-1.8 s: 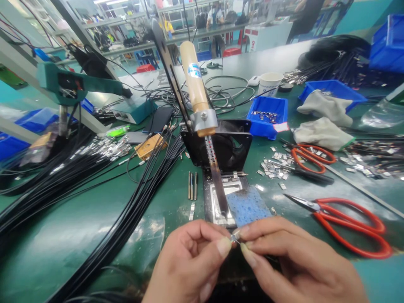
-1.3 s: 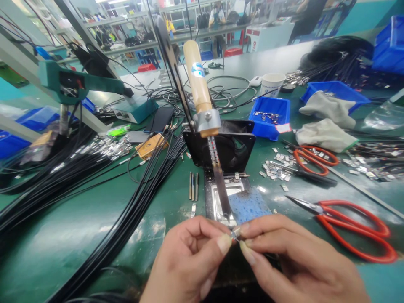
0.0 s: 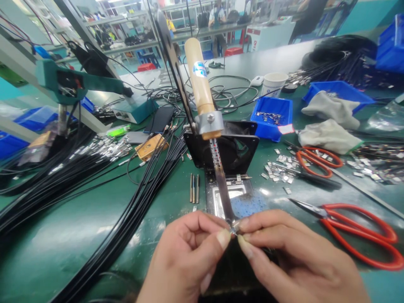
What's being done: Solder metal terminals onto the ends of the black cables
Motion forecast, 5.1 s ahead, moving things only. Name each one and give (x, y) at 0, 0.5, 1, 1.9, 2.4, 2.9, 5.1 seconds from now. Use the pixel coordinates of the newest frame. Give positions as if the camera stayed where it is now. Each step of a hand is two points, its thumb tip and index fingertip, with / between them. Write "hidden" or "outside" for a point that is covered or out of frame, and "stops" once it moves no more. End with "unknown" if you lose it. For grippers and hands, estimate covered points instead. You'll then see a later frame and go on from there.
black cable with metal terminal: (234, 230) (234, 228) (234, 228) (234, 230) (233, 232) (236, 240) (251, 281)
thin solder wire: (238, 234) (238, 233) (238, 233) (238, 234) (238, 236) (242, 245) (253, 266)
left hand: (231, 228)/(223, 249) (233, 225)/(223, 244) (232, 224)/(223, 244) (231, 224)/(222, 243) (234, 227)/(225, 243) (234, 238)/(229, 253) (258, 282)/(247, 273)
right hand: (250, 242)/(244, 253) (249, 241)/(244, 252) (249, 245)/(247, 252) (247, 242)/(245, 249) (247, 248)/(245, 254) (251, 255)/(251, 262) (263, 276)/(267, 291)

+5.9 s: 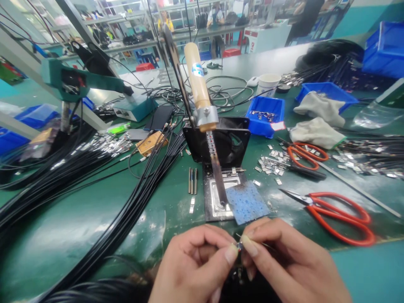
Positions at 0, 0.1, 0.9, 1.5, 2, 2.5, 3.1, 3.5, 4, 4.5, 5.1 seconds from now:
black cable with metal terminal: (239, 247) (239, 246) (238, 240) (235, 235) (235, 233) (233, 229) (230, 220) (229, 217) (228, 213) (228, 211) (228, 210)
thin solder wire: (240, 237) (240, 236) (242, 240) (240, 239) (238, 239) (236, 234) (233, 224) (232, 220) (231, 217) (231, 215) (231, 213)
left hand: (241, 243)/(235, 259) (243, 243)/(236, 260) (237, 236)/(227, 252) (233, 231)/(226, 248) (233, 229)/(225, 247) (231, 223)/(222, 240) (227, 215)/(220, 233) (226, 212)/(221, 228) (225, 211)/(218, 228) (225, 209)/(220, 225) (225, 207)/(218, 222)
right hand: (247, 243)/(249, 254) (247, 242)/(248, 254) (251, 250)/(252, 252) unknown

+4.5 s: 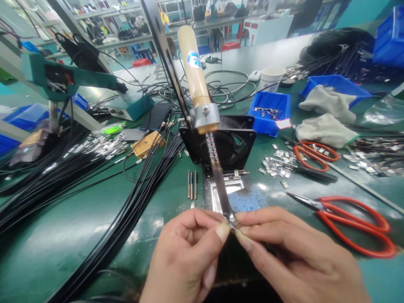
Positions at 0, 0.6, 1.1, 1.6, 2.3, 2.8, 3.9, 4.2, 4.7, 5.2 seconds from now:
black cable with metal terminal: (232, 222) (232, 221) (231, 223) (233, 234) (240, 265) (243, 271) (242, 257) (242, 254) (239, 248) (235, 235)
thin solder wire: (235, 228) (235, 226) (235, 229) (239, 241) (244, 245) (242, 245) (243, 246) (242, 241) (239, 232) (237, 225)
left hand: (228, 220)/(223, 238) (229, 219)/(221, 236) (228, 219)/(221, 236) (228, 230)/(225, 249) (244, 273)/(238, 265) (244, 276)/(242, 279) (238, 250)/(239, 273) (238, 246)/(236, 270) (235, 239)/(233, 262) (232, 231)/(230, 252)
right hand: (246, 237)/(241, 241) (244, 235)/(239, 241) (244, 241)/(239, 241) (248, 254)/(245, 257) (248, 256)/(250, 265) (242, 250)/(250, 266) (252, 261)/(253, 273) (248, 253)/(250, 266) (243, 244)/(246, 253) (236, 231)/(239, 238)

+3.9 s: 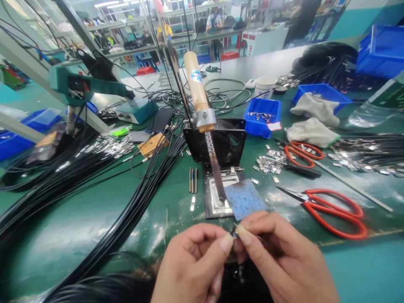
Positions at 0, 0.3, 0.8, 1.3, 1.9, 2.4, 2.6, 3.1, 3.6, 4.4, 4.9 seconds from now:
black cable with metal terminal: (235, 235) (235, 233) (232, 228) (229, 217) (228, 217) (230, 221) (229, 220) (229, 217) (228, 212) (227, 208) (227, 207)
thin solder wire: (235, 225) (235, 221) (233, 215) (230, 209) (230, 209) (231, 211) (231, 211) (234, 218) (231, 216) (230, 212) (229, 212)
left hand: (231, 230)/(233, 250) (231, 227)/(230, 247) (229, 221)/(227, 241) (226, 214)/(225, 231) (223, 212)/(224, 228) (227, 214)/(222, 229) (227, 214)/(220, 231) (225, 211)/(221, 226) (223, 208)/(222, 223) (223, 205)/(221, 219) (223, 204)/(220, 218)
right hand: (242, 236)/(243, 244) (239, 231)/(240, 240) (235, 223)/(238, 232) (229, 212)/(232, 219) (231, 213)/(232, 220) (231, 217)/(234, 224) (230, 217)/(234, 225) (243, 230)/(239, 229) (238, 228)/(234, 226) (237, 226)/(234, 223) (235, 224)/(232, 220)

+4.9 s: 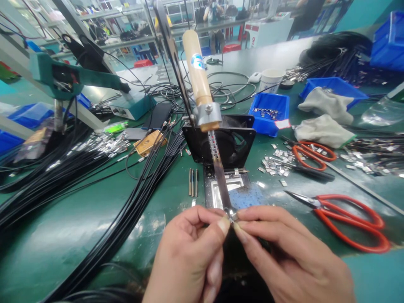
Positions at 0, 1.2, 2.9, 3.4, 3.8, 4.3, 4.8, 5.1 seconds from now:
black cable with metal terminal: (232, 217) (235, 225) (246, 281) (249, 292) (246, 267) (245, 271) stops
thin solder wire: (235, 222) (241, 224) (265, 267) hidden hidden hidden hidden hidden
left hand: (227, 214)/(225, 229) (230, 221)/(229, 237) unknown
right hand: (241, 237)/(239, 234) (249, 234)/(246, 235) (250, 270)/(245, 287) outside/(249, 287) (261, 263)/(252, 265) (254, 272)/(256, 291) (254, 269)/(253, 285) (255, 269)/(255, 286)

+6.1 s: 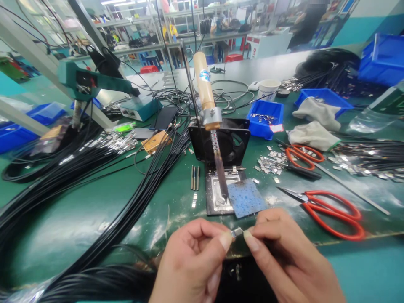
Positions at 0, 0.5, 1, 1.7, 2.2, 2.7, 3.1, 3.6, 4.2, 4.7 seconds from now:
black cable with metal terminal: (237, 233) (234, 222) (231, 211) (229, 205) stops
thin solder wire: (246, 230) (237, 227) (234, 215) (231, 210) stops
left hand: (235, 230)/(226, 242) (231, 221)/(225, 234) (230, 210)/(221, 222) (227, 203)/(221, 215) stops
right hand: (251, 239)/(250, 245) (246, 237)/(243, 236) (241, 226)/(238, 224) (239, 220)/(234, 217) (237, 217)/(233, 215) (240, 215)/(234, 215) (239, 216)/(234, 214) (240, 219)/(235, 216) (238, 218)/(233, 215) (237, 217)/(233, 215)

